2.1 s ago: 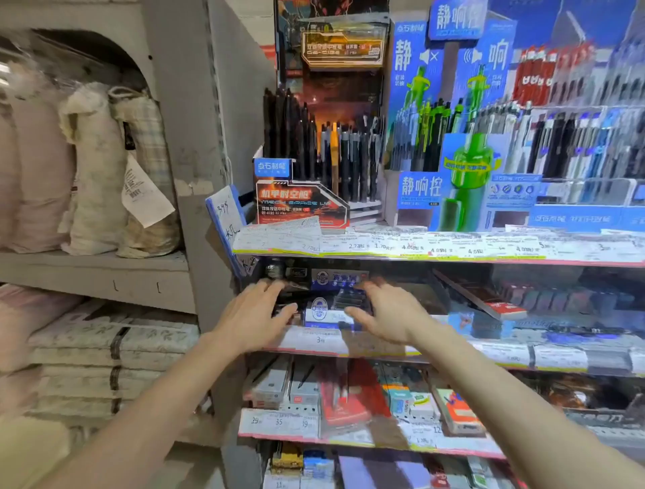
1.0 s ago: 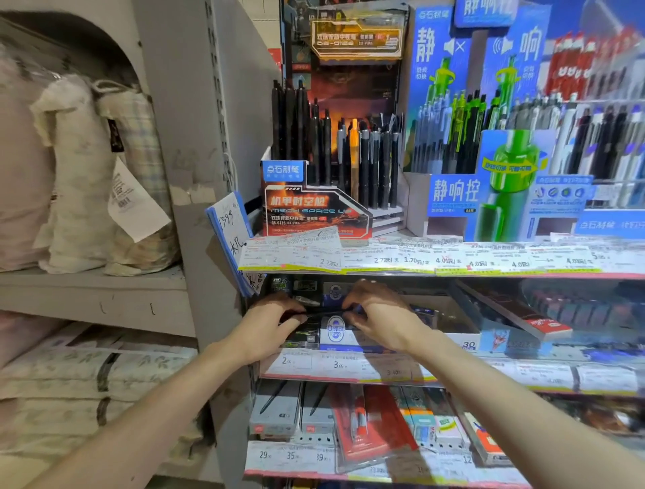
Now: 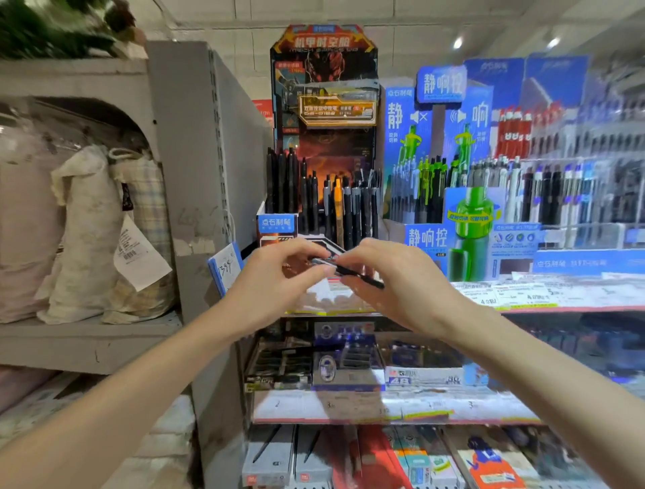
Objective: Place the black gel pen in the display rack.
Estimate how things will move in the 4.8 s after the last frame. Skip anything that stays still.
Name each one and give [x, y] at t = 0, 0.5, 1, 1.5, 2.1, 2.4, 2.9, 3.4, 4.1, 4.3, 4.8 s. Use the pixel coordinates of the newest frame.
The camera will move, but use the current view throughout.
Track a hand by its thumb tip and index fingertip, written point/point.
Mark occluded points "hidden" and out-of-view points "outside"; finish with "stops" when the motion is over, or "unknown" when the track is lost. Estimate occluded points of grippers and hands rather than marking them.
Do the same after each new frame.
black gel pen with grey clip: [348, 272] [373, 239] [364, 210] [357, 209] [354, 219] stops
black gel pen with grey clip: hidden hidden hidden hidden hidden hidden hidden [313, 348] [328, 356] [332, 359] [356, 321]
left hand: [332, 266]/[332, 256] [337, 258]/[331, 240] [337, 260]/[334, 237] [334, 260]/[333, 236] [328, 265]/[327, 242] [306, 305]/[305, 287] [288, 371]/[289, 357] [287, 358]/[293, 340] [301, 362]/[302, 354] [305, 364]/[307, 358] [338, 316]/[341, 304]
right hand: [343, 279]/[336, 267] [367, 224]/[370, 216] [360, 188]/[364, 183] [349, 216]/[352, 211] [354, 230]/[360, 221] [379, 280]/[377, 273] [376, 369]/[374, 363] [339, 348]/[333, 338] [357, 357]/[354, 350] [362, 364]/[359, 355] [348, 324]/[343, 312]

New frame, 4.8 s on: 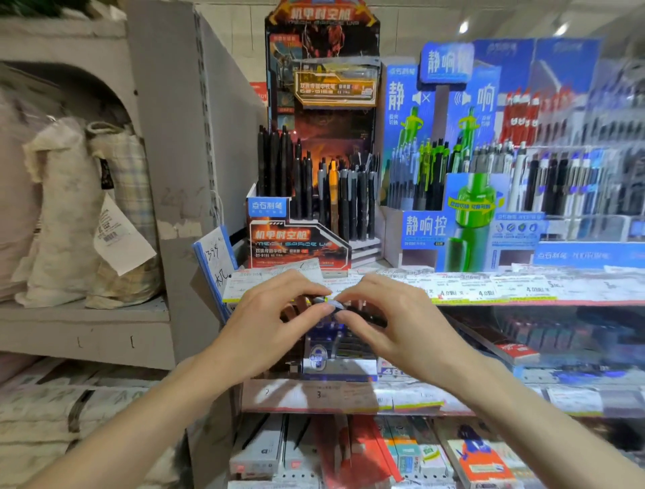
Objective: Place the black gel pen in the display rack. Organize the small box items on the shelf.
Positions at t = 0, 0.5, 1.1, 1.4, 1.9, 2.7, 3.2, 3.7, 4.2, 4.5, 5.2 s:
black gel pen with grey clip: [348, 311] [378, 214] [362, 200] [363, 197] [352, 204] hidden hidden hidden hidden hidden hidden
small black eraser box: hidden hidden hidden hidden hidden [345, 349] [348, 345] [343, 344] [343, 341] [332, 330] [279, 359]
left hand: [329, 305]/[333, 293] [331, 242]/[330, 219] [332, 239]/[327, 223] [332, 238]/[326, 221] [310, 256]/[311, 236] [270, 371]/[272, 356] [272, 367]/[268, 359] [270, 367]/[269, 359] [270, 366]/[270, 359] [270, 366]/[270, 358] [266, 364]/[267, 349]
right hand: [339, 314]/[335, 302] [370, 189]/[375, 189] [356, 191]/[361, 199] [354, 199]/[359, 205] [355, 222]/[362, 209] [363, 365]/[362, 360] [344, 352]/[344, 354] [340, 354]/[341, 351] [338, 351]/[345, 350] [330, 334]/[334, 328] [278, 356]/[281, 359]

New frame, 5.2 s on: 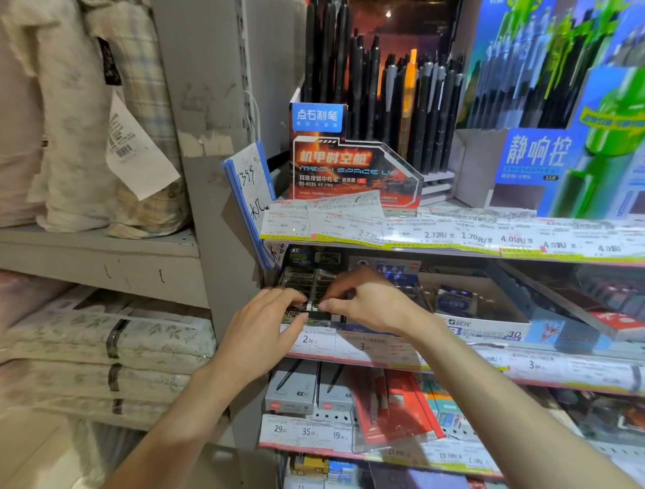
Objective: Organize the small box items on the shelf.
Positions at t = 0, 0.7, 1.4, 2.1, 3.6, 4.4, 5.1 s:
small black eraser box: hidden [397, 293] [372, 276] [326, 296] [329, 299] hidden hidden
small black eraser box: hidden hidden hidden hidden [355, 278] [328, 289] [331, 289]
left hand: [306, 311]/[307, 294] [310, 312]/[312, 299] [309, 312]/[312, 301] [307, 311]/[310, 300] [313, 305]/[315, 295] [308, 297]/[315, 296] [312, 295]/[318, 293]
right hand: [319, 303]/[321, 305] [394, 301]/[387, 296] [375, 279]/[370, 273] [328, 296]/[320, 294] [364, 280]/[353, 276] [342, 286]/[326, 287] [407, 291]/[393, 290]

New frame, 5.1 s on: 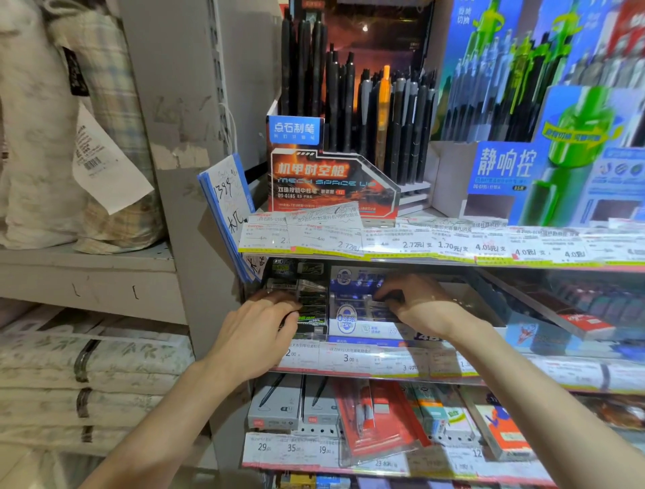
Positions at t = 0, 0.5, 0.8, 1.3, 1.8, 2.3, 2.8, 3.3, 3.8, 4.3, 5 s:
small black eraser box: [381, 297] [318, 288] [312, 291] [311, 292] hidden hidden hidden hidden hidden hidden hidden
small blue eraser box: hidden hidden hidden [434, 315] [434, 315] [434, 315] [431, 305] [380, 314] [394, 315] [394, 315] hidden
small blue eraser box: hidden hidden hidden hidden hidden hidden hidden hidden hidden [437, 306] [384, 306]
left hand: [295, 307]/[300, 305] [295, 310]/[299, 304] [296, 311]/[299, 306] [294, 312]/[298, 306] [326, 329]/[324, 314] [377, 329]/[361, 312] [377, 328]/[364, 323] [372, 328]/[363, 320] [374, 329]/[369, 310] [375, 329]/[370, 312] [371, 324]/[369, 307]
right hand: [389, 299]/[375, 298] [328, 286]/[319, 286] [313, 285]/[306, 289] [318, 296]/[308, 291] [428, 323]/[425, 313] [461, 313]/[450, 310] [436, 315]/[430, 312] [385, 313]/[380, 313] [416, 309]/[402, 306] [447, 315]/[435, 311] [396, 300]/[384, 299]

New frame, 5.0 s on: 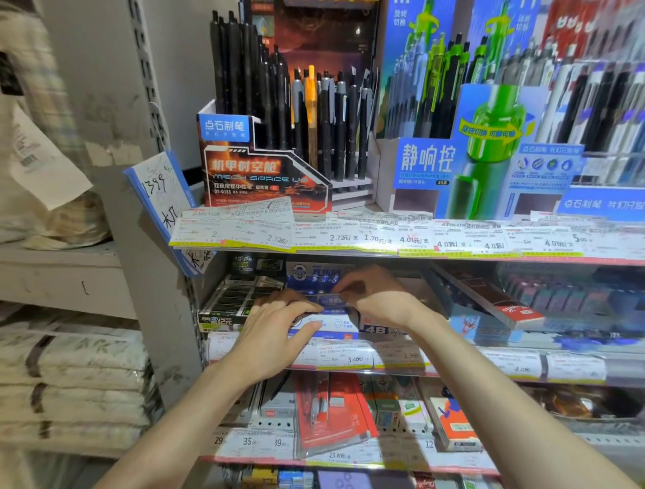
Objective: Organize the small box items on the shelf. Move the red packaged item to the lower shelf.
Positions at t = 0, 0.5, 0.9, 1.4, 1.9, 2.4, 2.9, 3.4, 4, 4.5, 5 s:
small blue eraser box: hidden hidden hidden [390, 283] [336, 295] [333, 298] [335, 301] [335, 301] [335, 301] hidden hidden
red plastic stationery pack: [335, 412] [335, 412] [335, 412] [335, 412] [335, 412] [335, 412] [335, 412] [335, 412] [334, 407] [404, 452] outside
left hand: [316, 318]/[318, 301] [316, 317]/[318, 299] [317, 317]/[319, 298] [317, 317]/[319, 299] [317, 318]/[319, 299] [319, 320]/[316, 301] [332, 400]/[329, 379] [304, 450]/[298, 431] [314, 425]/[298, 406] outside/[373, 466] outside
right hand: [345, 294]/[334, 293] [343, 301]/[331, 303] [386, 285]/[372, 286] [391, 290]/[379, 284] [345, 292]/[332, 296] [349, 296]/[339, 285] [449, 395]/[443, 381] [437, 455]/[431, 449] [357, 418]/[357, 418] outside outside

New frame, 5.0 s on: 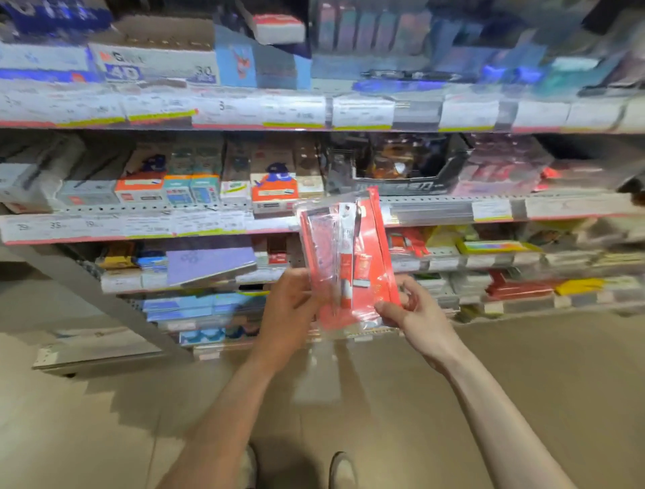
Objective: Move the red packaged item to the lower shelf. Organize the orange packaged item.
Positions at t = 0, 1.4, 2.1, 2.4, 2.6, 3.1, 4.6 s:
red plastic stationery pack: [348, 262] [398, 239] [401, 246] stops
orange and white box: [274, 178] [274, 178] [274, 178] [274, 178] [274, 178] [274, 178] [133, 173]
left hand: [329, 289]/[327, 281] [386, 244]/[380, 230] [376, 254]/[377, 242] [335, 253]/[335, 239] [293, 243]/[293, 229] [215, 199]/[217, 190] [91, 171]/[103, 169]
right hand: [376, 306]/[376, 290] [412, 244]/[417, 232] [418, 255]/[421, 248] [392, 255]/[391, 246] [359, 249]/[357, 239] [288, 190]/[296, 185] [134, 171]/[145, 169]

